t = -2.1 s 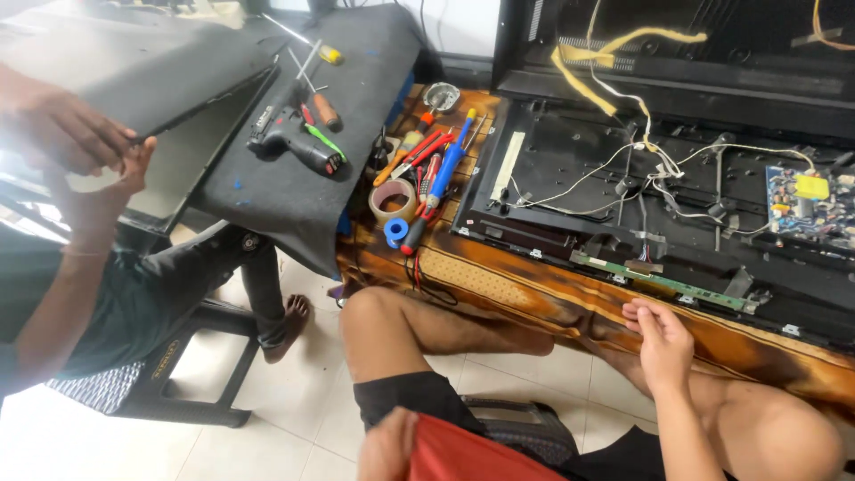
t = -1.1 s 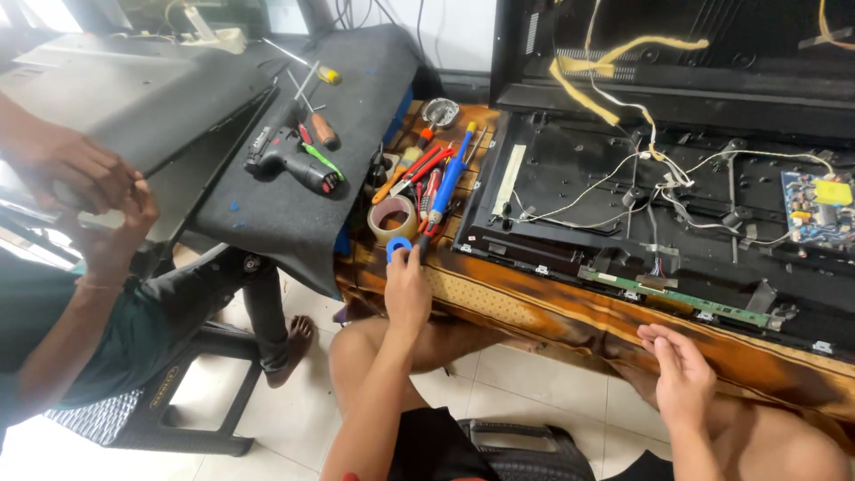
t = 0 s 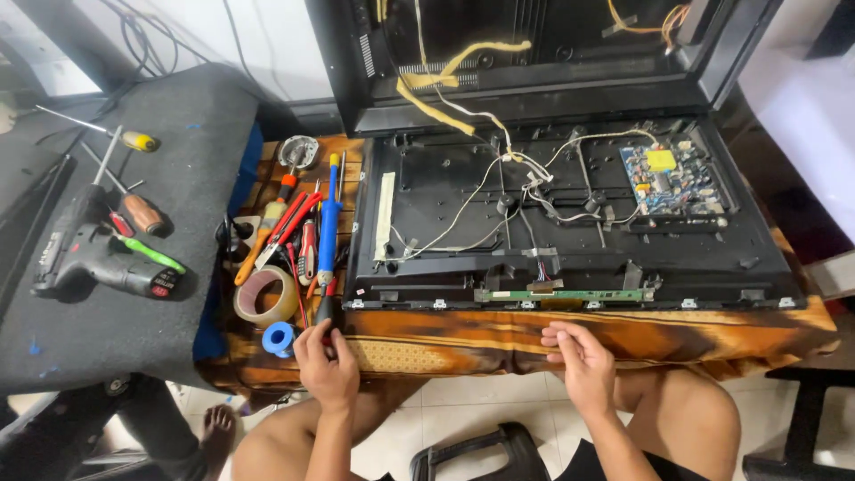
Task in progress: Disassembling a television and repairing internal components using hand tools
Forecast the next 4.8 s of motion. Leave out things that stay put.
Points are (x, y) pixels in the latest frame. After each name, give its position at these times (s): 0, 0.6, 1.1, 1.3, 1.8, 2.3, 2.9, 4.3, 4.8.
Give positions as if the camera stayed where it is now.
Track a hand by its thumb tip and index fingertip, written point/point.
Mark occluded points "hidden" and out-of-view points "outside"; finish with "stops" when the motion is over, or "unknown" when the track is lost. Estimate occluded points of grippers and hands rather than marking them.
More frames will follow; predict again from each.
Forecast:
orange-handled cutting pliers: hidden hidden hidden hidden hidden hidden hidden (505, 249) (521, 213)
left hand: (331, 332)/(326, 322) (330, 332)/(326, 322) (330, 334)/(331, 325) (330, 334)/(331, 325) (330, 333)/(332, 325) (331, 333)/(332, 324) (329, 325)/(321, 311) (489, 261)/(500, 264) (396, 229)/(373, 220)
right hand: (563, 336)/(551, 327) (563, 336)/(551, 327) (551, 311)/(541, 301) (564, 189)/(558, 179) (568, 169)/(570, 168) (557, 174)/(563, 154) (558, 173)/(558, 173) (505, 235)/(481, 239) (520, 220)/(529, 211)

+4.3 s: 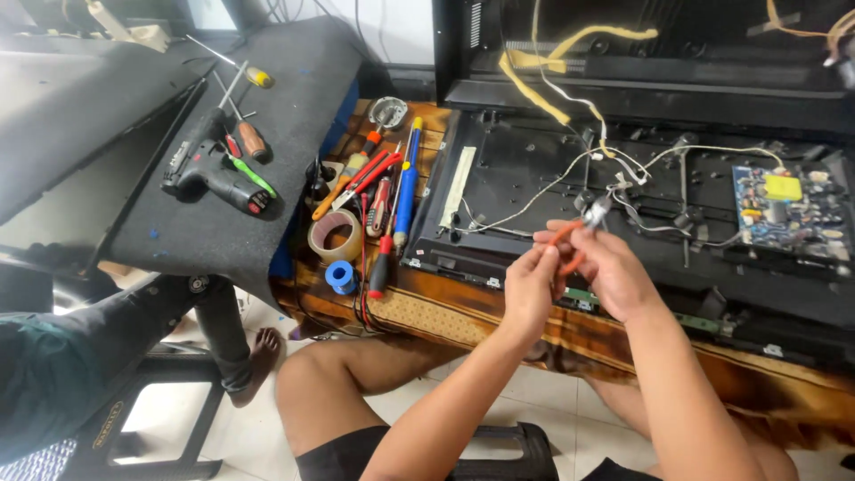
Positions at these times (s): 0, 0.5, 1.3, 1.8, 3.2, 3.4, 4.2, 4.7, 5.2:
orange-handled cutting pliers: (576, 240) (599, 210) stops
left hand: (555, 250)/(565, 256) (466, 200)/(447, 187) (453, 187)/(452, 189) (449, 189)/(445, 190) (450, 199)/(440, 187) (449, 201)/(439, 187) (451, 198)/(435, 188) (460, 180)/(439, 171) (467, 159)/(444, 156)
right hand: (581, 225)/(553, 224) (596, 217)/(609, 210) (597, 218)/(607, 215) stops

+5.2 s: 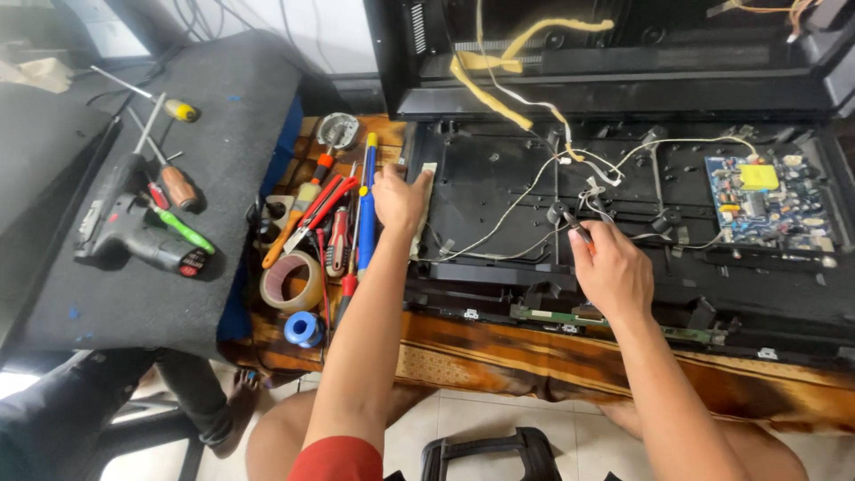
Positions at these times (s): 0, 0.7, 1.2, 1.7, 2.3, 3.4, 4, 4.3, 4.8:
orange-handled cutting pliers: (578, 228) (581, 227) (575, 235) (579, 230) (576, 229) (585, 229) (591, 229) (585, 228) (619, 237)
thin white twisted wire: (521, 198) (521, 198) (521, 198) (521, 198) (521, 198) (464, 257) (558, 235) (540, 245) (564, 234)
strip of translucent gray tape: hidden hidden (559, 255) (540, 230) (544, 91) hidden hidden hidden hidden
left hand: (429, 174)/(403, 173) (504, 235)/(497, 230) (563, 270)/(567, 249) (515, 249)/(526, 248) (537, 118)/(545, 122) (556, 238)/(558, 235) (555, 241)/(553, 238) (560, 241)/(556, 238) (553, 238)/(550, 239)
right hand: (574, 236)/(583, 228) (578, 235)/(588, 228) (570, 241)/(580, 232) (576, 237)/(583, 230) (571, 236)/(580, 228) (570, 237)/(574, 231) (574, 230)/(577, 242) (570, 232)/(576, 244) (600, 238)/(599, 251)

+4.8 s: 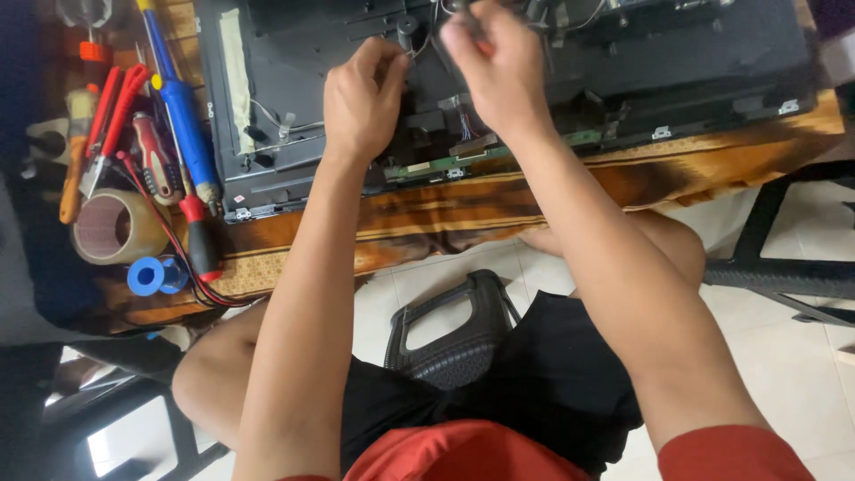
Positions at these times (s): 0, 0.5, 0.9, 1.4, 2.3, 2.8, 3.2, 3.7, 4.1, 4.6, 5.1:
orange-handled cutting pliers: (472, 27) (494, 212) (480, 208) (458, 213) (459, 213) (458, 210) (458, 211) (461, 215) (479, 197) (606, 54) (619, 59)
thin white twisted wire: (417, 49) (417, 51) (417, 51) (417, 51) (417, 50) (417, 51) (417, 50) (391, 43) (377, 40) stops
left hand: (402, 59)/(400, 63) (402, 61)/(401, 67) (402, 62)/(403, 67) (402, 61)/(403, 66) (402, 60)/(402, 65) (402, 60)/(402, 66) (401, 59)/(401, 66) (385, 50)/(387, 51) (391, 69)/outside (388, 174)/(377, 160) (403, 176)/(392, 180)
right hand: (447, 37)/(453, 57) (498, 218)/(515, 158) (484, 218)/(511, 153) (470, 216)/(476, 161) (473, 222)/(475, 167) (470, 220)/(478, 162) (474, 221)/(473, 172) (470, 218)/(474, 172) (474, 199)/(493, 167) (599, 65)/(619, 40) (544, 155)/(542, 135)

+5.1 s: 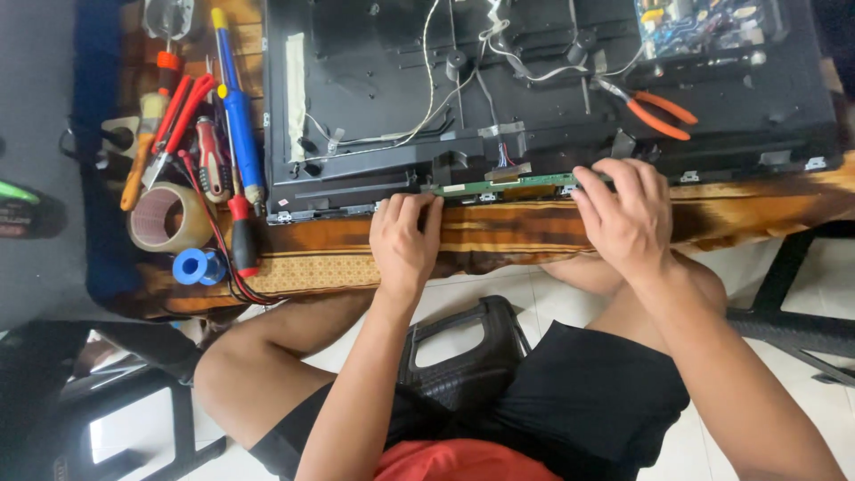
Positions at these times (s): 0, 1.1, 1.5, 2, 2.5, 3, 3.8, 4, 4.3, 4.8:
long narrow green circuit board: (521, 183) (497, 187) (538, 186) (546, 185) (539, 182) (548, 184) stops
left hand: (440, 197)/(430, 199) (434, 203)/(427, 197) (434, 204)/(425, 196) (445, 211)/(438, 196) (438, 201)/(436, 199) (449, 206)/(443, 204) (460, 208)/(460, 202) (457, 207)/(459, 202) (460, 206)/(466, 199) (459, 202)/(465, 195)
right hand: (576, 189)/(576, 171) (542, 188)/(539, 182) (453, 197)/(448, 183) (455, 204)/(453, 190) (629, 173)/(626, 164) (647, 162)/(643, 158) (644, 169)/(640, 162) (643, 168)/(636, 160) (645, 164)/(638, 163) (629, 177)/(629, 176)

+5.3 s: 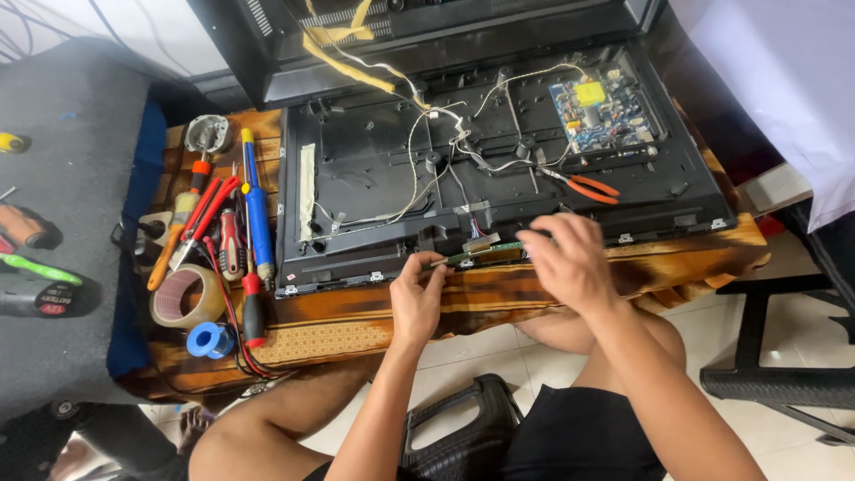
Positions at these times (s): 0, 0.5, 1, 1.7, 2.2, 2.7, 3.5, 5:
long narrow green circuit board: (505, 249) (483, 254) (470, 256) (470, 256) (467, 257) (475, 260) (516, 251) (499, 244)
left hand: (441, 266)/(443, 259) (439, 269)/(441, 259) (439, 269)/(441, 258) (436, 268)/(434, 256) (436, 267)/(437, 258) (436, 270)/(438, 261) (440, 274)/(441, 266) (430, 261)/(416, 248)
right hand: (529, 241)/(521, 236) (495, 236)/(482, 235) (473, 244)/(465, 245) (476, 249)/(480, 244) (473, 256)/(480, 252) (475, 238)/(470, 240) (590, 235)/(586, 227) (577, 228)/(581, 227)

